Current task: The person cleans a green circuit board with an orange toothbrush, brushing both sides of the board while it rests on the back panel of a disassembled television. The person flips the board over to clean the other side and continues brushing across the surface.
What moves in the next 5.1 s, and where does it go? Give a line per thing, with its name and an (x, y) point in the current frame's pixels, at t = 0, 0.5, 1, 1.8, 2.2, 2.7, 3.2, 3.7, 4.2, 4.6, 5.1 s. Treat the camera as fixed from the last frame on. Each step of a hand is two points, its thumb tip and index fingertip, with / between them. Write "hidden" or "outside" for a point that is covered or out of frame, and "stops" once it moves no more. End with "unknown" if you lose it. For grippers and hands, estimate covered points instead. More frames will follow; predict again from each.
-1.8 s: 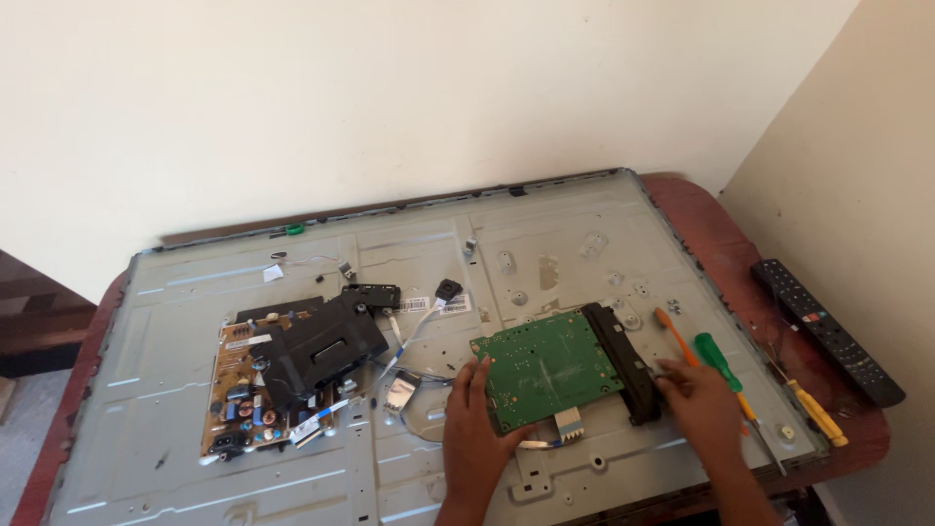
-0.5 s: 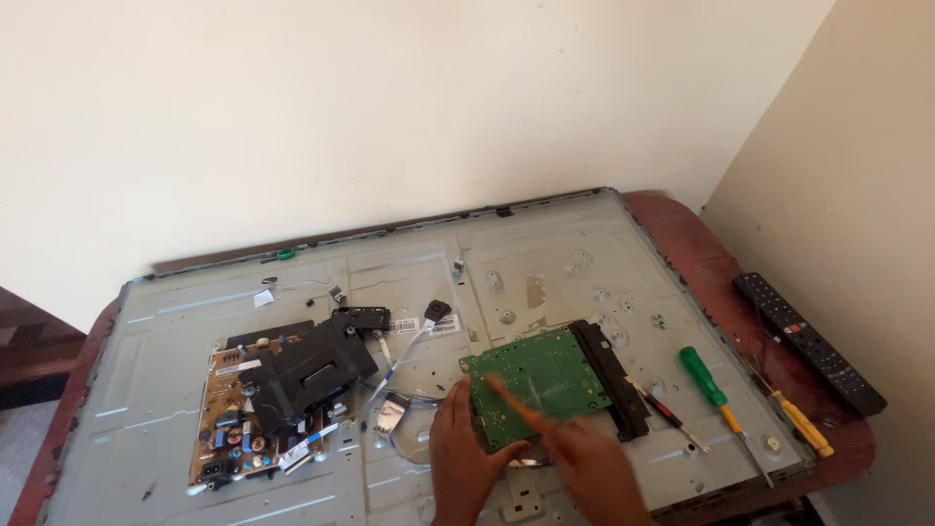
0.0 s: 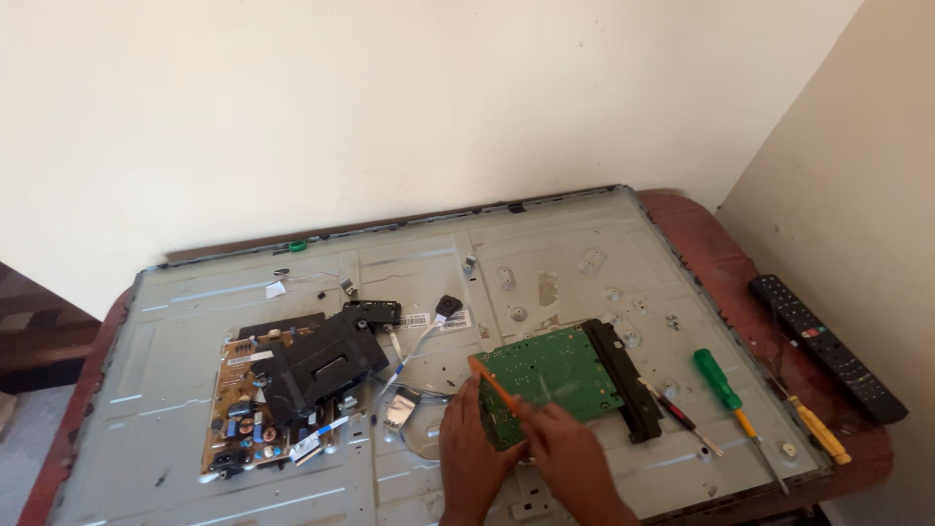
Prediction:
orange toothbrush: (516, 406) (530, 421) (561, 429) (538, 450) (594, 440) (590, 452) (573, 464) (547, 439) (547, 408) (525, 403) (530, 397)
right hand: (538, 427)/(527, 402) (559, 449)/(546, 417) (582, 449)/(572, 420) (575, 481)/(551, 444) (610, 467)/(598, 439) (613, 476)/(597, 450) (611, 498)/(587, 454) (594, 462)/(575, 430) (569, 441)/(541, 395) (553, 433)/(526, 391) (555, 420)/(534, 387)

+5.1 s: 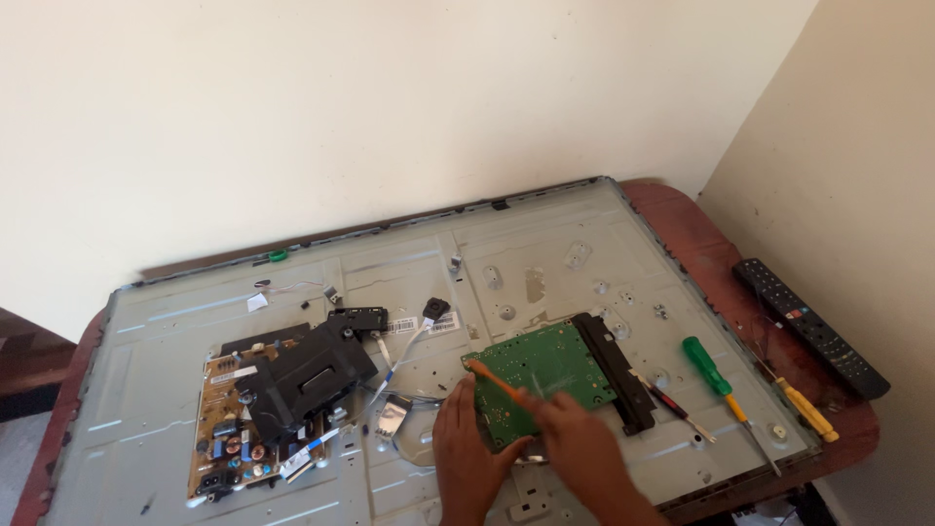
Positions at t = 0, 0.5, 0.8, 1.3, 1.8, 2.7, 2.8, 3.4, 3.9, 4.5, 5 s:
green circuit board: (552, 376) (554, 375) (557, 378) (554, 379) (555, 379) (555, 379) (553, 380) (551, 384) (514, 383) (379, 426) (433, 424)
orange toothbrush: (524, 400) (524, 400) (579, 385) (564, 433) (568, 468) (546, 471) (583, 441) (660, 360) (606, 337) (473, 384) (612, 338)
left hand: (529, 440)/(466, 375) (530, 439)/(467, 374) (532, 440)/(470, 373) (532, 441)/(468, 376) (530, 442)/(468, 376) (534, 440)/(469, 375) (533, 441)/(467, 375) (531, 443)/(464, 380) (500, 438)/(433, 381) (347, 488)/(290, 427) (422, 469)/(404, 406)
right hand: (550, 422)/(527, 390) (551, 424)/(522, 388) (595, 406)/(568, 374) (608, 459)/(583, 426) (597, 490)/(573, 467) (600, 499)/(559, 459) (616, 474)/(584, 437) (668, 390)/(665, 358) (612, 362)/(612, 337) (486, 409)/(480, 381) (624, 366)/(615, 340)

